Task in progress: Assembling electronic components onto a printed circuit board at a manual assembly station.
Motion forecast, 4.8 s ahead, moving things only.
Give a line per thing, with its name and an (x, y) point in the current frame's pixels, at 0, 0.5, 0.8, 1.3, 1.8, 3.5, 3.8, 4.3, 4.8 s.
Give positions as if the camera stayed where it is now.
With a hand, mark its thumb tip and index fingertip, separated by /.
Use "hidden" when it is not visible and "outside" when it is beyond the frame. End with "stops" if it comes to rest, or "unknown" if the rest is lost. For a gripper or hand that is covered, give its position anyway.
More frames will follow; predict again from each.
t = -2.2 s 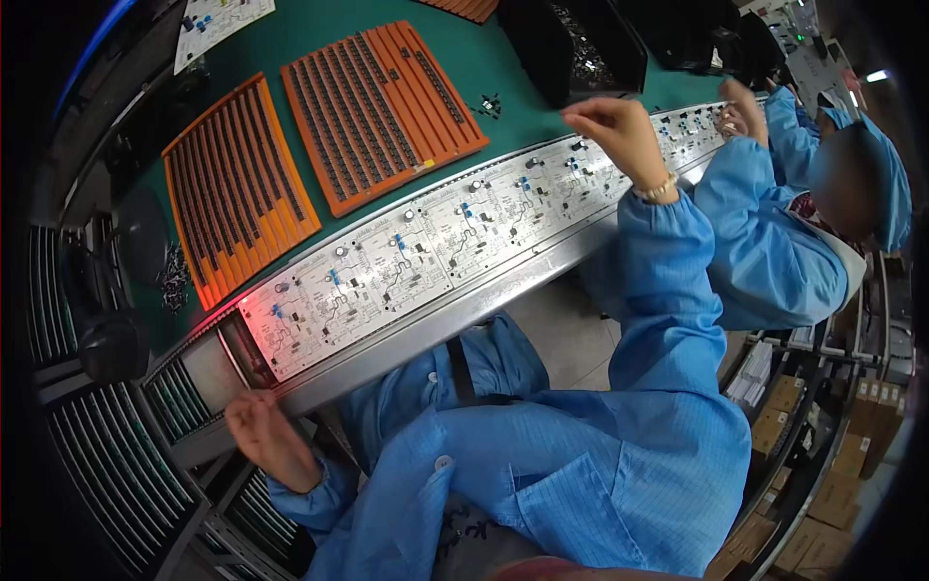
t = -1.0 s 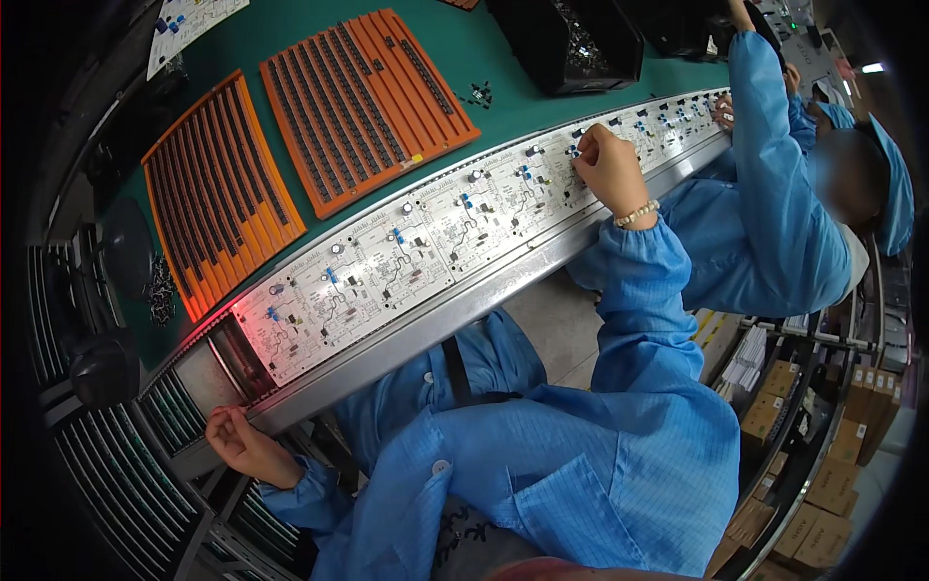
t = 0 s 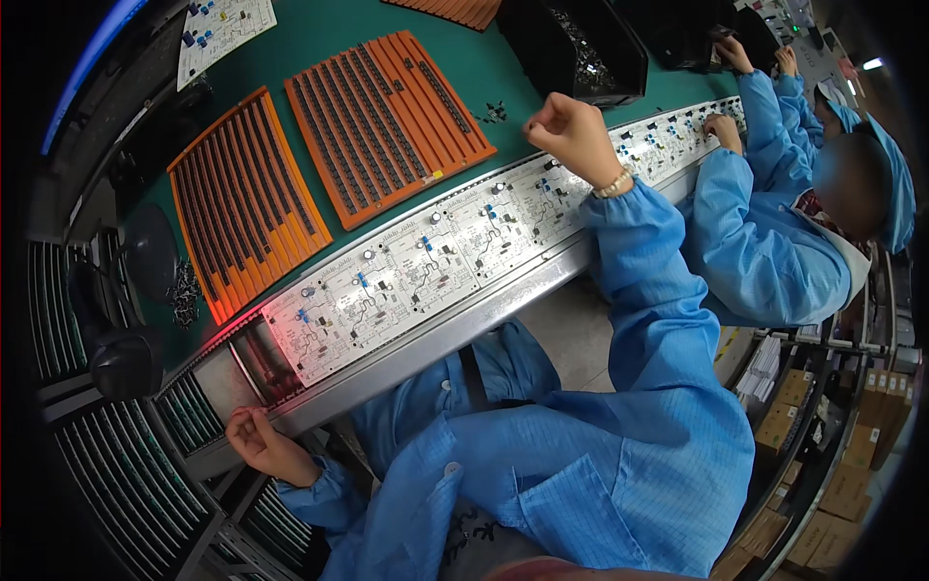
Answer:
white printed circuit board panel: hidden hidden hidden hidden hidden hidden (293, 519) (279, 562) (213, 441)
small black leaded component: (525, 131) (547, 173) (547, 188) (552, 179) (558, 176) hidden hidden hidden hidden
left hand: (252, 412)/(243, 411) (249, 435)/(241, 434) (280, 520)/(278, 518) (315, 514)/(312, 513) (335, 488)/(327, 489) (271, 535)/(270, 527) (301, 526)/(302, 514) (295, 572)/(281, 564) (237, 462)/(227, 455)
right hand: (536, 127)/(541, 128) (555, 179)/(556, 176) (556, 194)/(557, 182) (552, 189)/(555, 169) (559, 187)/(559, 165) (602, 180)/(609, 158) (499, 301)/(490, 278) (379, 552)/(335, 554) (246, 419)/(232, 412)

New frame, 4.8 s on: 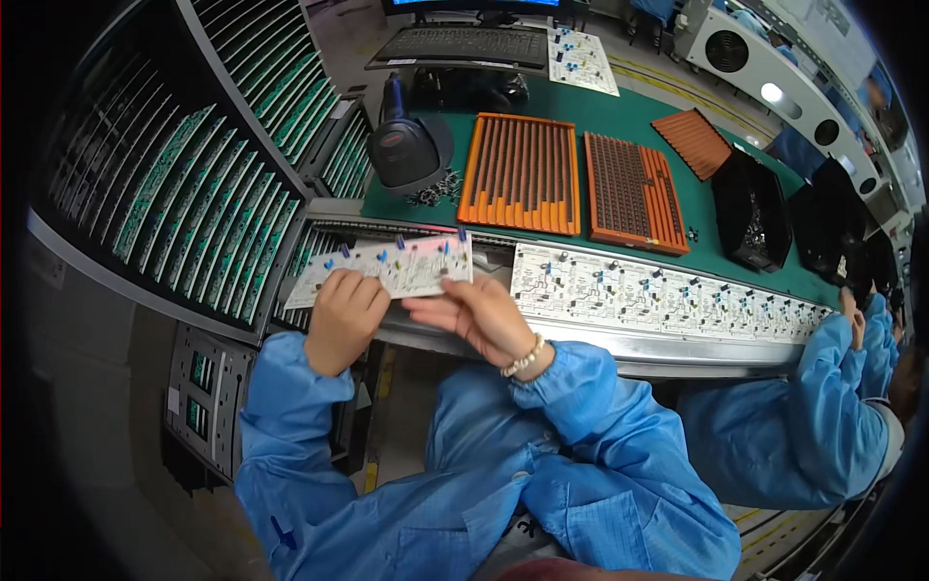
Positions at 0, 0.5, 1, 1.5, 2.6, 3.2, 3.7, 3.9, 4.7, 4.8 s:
white printed circuit board panel: (385, 270) (372, 229) (364, 232) (366, 232) (458, 215) (478, 210) (415, 280) stops
left hand: (375, 306)/(378, 291) (290, 248)/(282, 235) (280, 242)/(287, 235) (290, 243)/(296, 237) (366, 225)/(371, 214) (385, 215)/(392, 202) (339, 262)/(338, 252) (343, 266)/(339, 258) (354, 258)/(349, 255) (352, 260)/(348, 256)
right hand: (445, 278)/(425, 269) (434, 236)/(421, 230) (420, 233)/(405, 224) (415, 231)/(404, 221) (524, 215)/(517, 202) (543, 214)/(543, 198) (463, 317)/(494, 277) (459, 313)/(494, 277) (468, 297)/(508, 273) (469, 298)/(507, 276)

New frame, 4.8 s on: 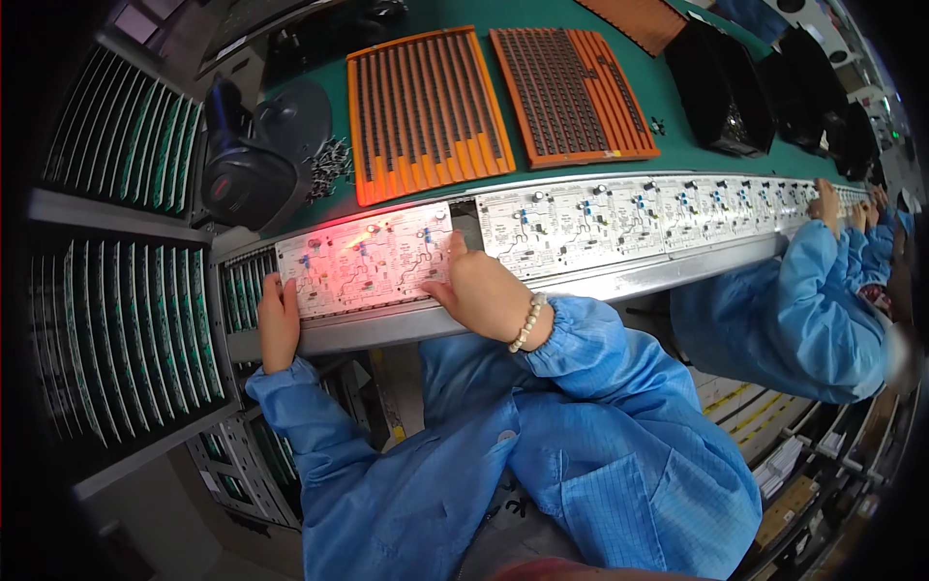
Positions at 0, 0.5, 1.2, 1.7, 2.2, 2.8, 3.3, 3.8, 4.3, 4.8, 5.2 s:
white printed circuit board panel: (366, 261) (372, 262) (379, 255) (389, 254) (407, 245) stops
small black leaded component: hidden hidden hidden hidden (649, 111) (653, 120) (726, 161) (684, 206) (679, 210) hidden hidden
small black chip: hidden hidden hidden hidden hidden hidden hidden (442, 156) (401, 237) (401, 273) (413, 261)
left hand: (287, 281)/(282, 276) (288, 285)/(285, 284) (294, 276)/(291, 277) (307, 272)/(298, 272) (434, 200)/(427, 191) (442, 156)/(449, 137) (441, 163)/(448, 143) (435, 163)/(431, 156) (390, 245)/(387, 235) (395, 280)/(393, 265) (406, 272)/(404, 260)
right hand: (423, 283)/(458, 235) (433, 283)/(459, 235) (450, 281)/(471, 234) (663, 121)/(663, 115) (655, 113)/(656, 112) (661, 124)/(656, 118) (735, 160)/(730, 156) (689, 205)/(694, 206) (678, 211)/(684, 215) (687, 201)/(696, 196) (590, 88)/(584, 81)

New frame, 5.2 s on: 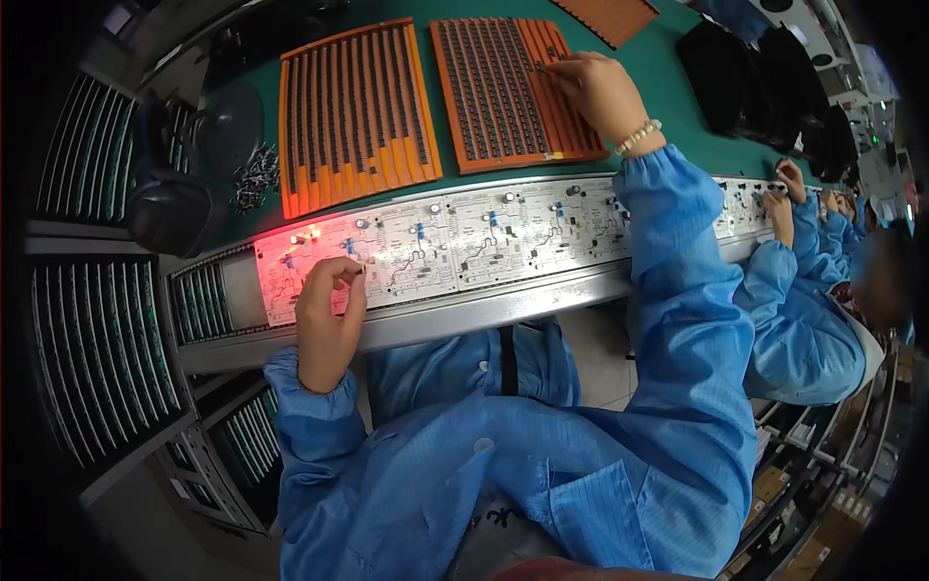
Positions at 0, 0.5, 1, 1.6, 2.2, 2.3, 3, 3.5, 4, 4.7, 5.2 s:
small black chip: (363, 270) (356, 273) (410, 271) (408, 271) (409, 272) (411, 271) hidden hidden hidden hidden hidden
small black rectangular component: (541, 67) (549, 83) (512, 139) (444, 263) (446, 263) (450, 258) (452, 238) (458, 239) hidden hidden hidden
left hand: (356, 282)/(352, 269) (351, 281)/(347, 270) (403, 286)/(403, 273) (403, 283)/(402, 273) (403, 284)/(403, 273) (406, 287)/(406, 271) (411, 311)/(411, 272) (417, 314)/(418, 272) (420, 306)/(422, 277) (364, 185)/(370, 165) (364, 180)/(366, 172)
right hand: (560, 75)/(554, 67) (558, 81)/(555, 75) (530, 142)/(520, 129) (458, 272)/(453, 259) (459, 270)/(456, 257) (460, 266)/(457, 254) (463, 243)/(462, 231) (468, 244)/(469, 233) (458, 259)/(462, 249) (501, 203)/(492, 183) (534, 58)/(529, 52)

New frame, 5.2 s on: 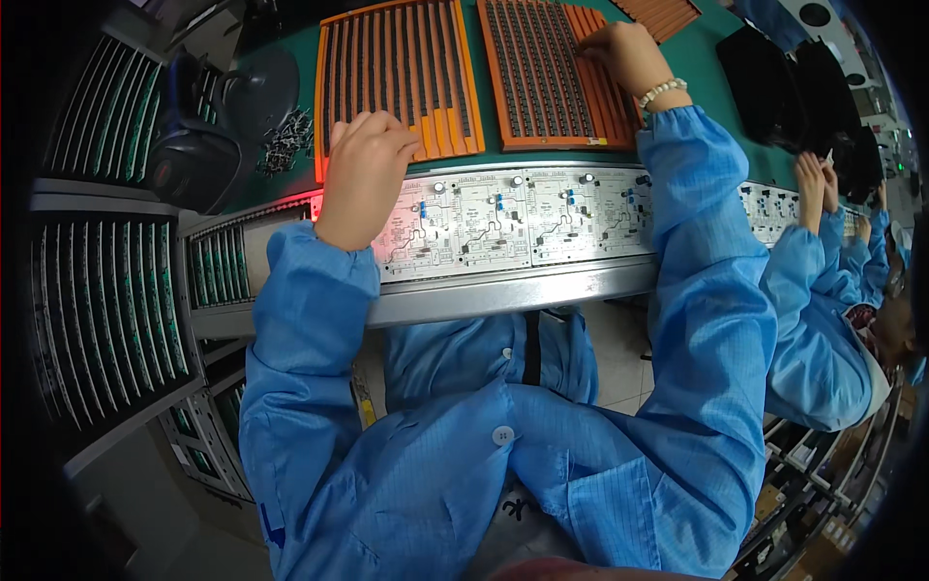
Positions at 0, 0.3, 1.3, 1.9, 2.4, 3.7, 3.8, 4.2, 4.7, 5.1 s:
small black rectangular component: (579, 48) (587, 53) (453, 230) (454, 223) (456, 223) hidden hidden hidden hidden hidden
small black rectangular component: hidden hidden hidden hidden hidden hidden hidden (585, 67) (542, 92) (444, 198)
small black chip: hidden hidden hidden hidden hidden hidden hidden (406, 152) (355, 262) (364, 259)
left hand: (410, 148)/(413, 141) (395, 188)/(396, 180) (401, 277)/(400, 266) (410, 282)/(409, 261) (411, 282)/(411, 259) (396, 167)/(406, 135) (393, 170)/(403, 138) (400, 161)/(397, 148) (352, 273)/(347, 265) (361, 268)/(357, 259)
right hand: (589, 46)/(583, 40) (597, 55)/(593, 49) (469, 235)/(462, 221) (466, 233)/(462, 218) (467, 232)/(464, 217) (601, 64)/(599, 53) (594, 58)/(592, 48) (595, 66)/(591, 59) (555, 96)/(548, 84) (469, 197)/(450, 182)

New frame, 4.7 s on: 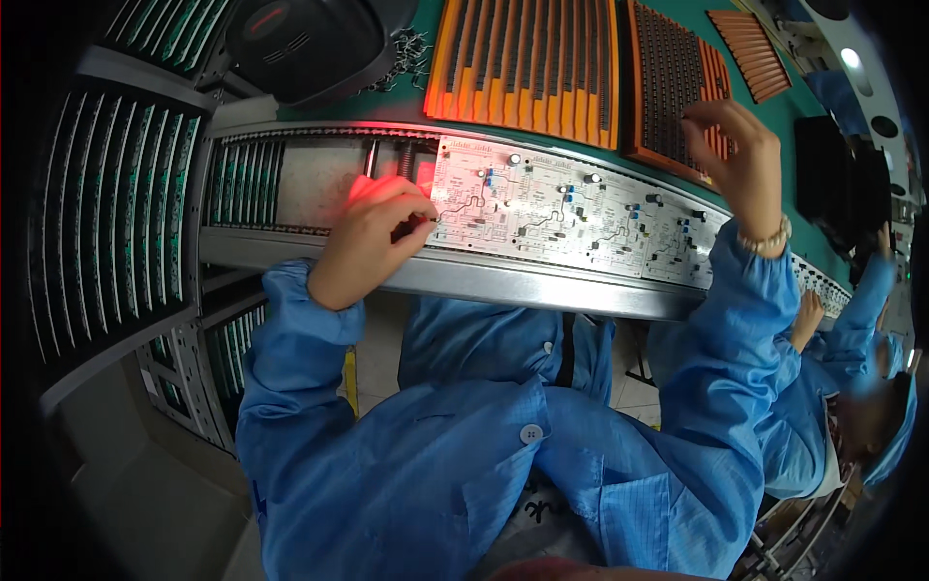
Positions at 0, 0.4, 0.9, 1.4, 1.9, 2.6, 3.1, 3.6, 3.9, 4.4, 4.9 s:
small black rectangular component: (684, 119) (588, 187) (515, 204) hidden hidden hidden hidden hidden hidden hidden hidden
small black chip: (437, 218) (446, 217) hidden hidden hidden (519, 198) (519, 207) (532, 200) (536, 201) hidden hidden
left hand: (429, 229)/(427, 218) (440, 225)/(438, 215) (439, 239)/(445, 220) (439, 265)/(452, 222) (447, 268)/(445, 240) (505, 208)/(514, 193) (501, 208)/(509, 197) (501, 206)/(514, 200) (506, 213)/(522, 201) (493, 219)/(530, 199) (434, 219)/(470, 189)
right hand: (693, 128)/(693, 115) (612, 195)/(607, 175) (522, 219)/(523, 200) (515, 215)/(524, 194) (518, 212)/(524, 200) (605, 282)/(605, 246) (612, 271)/(600, 235) (566, 210)/(551, 192) (570, 213)/(553, 193) (817, 168)/(821, 152) (735, 155)/(738, 152)

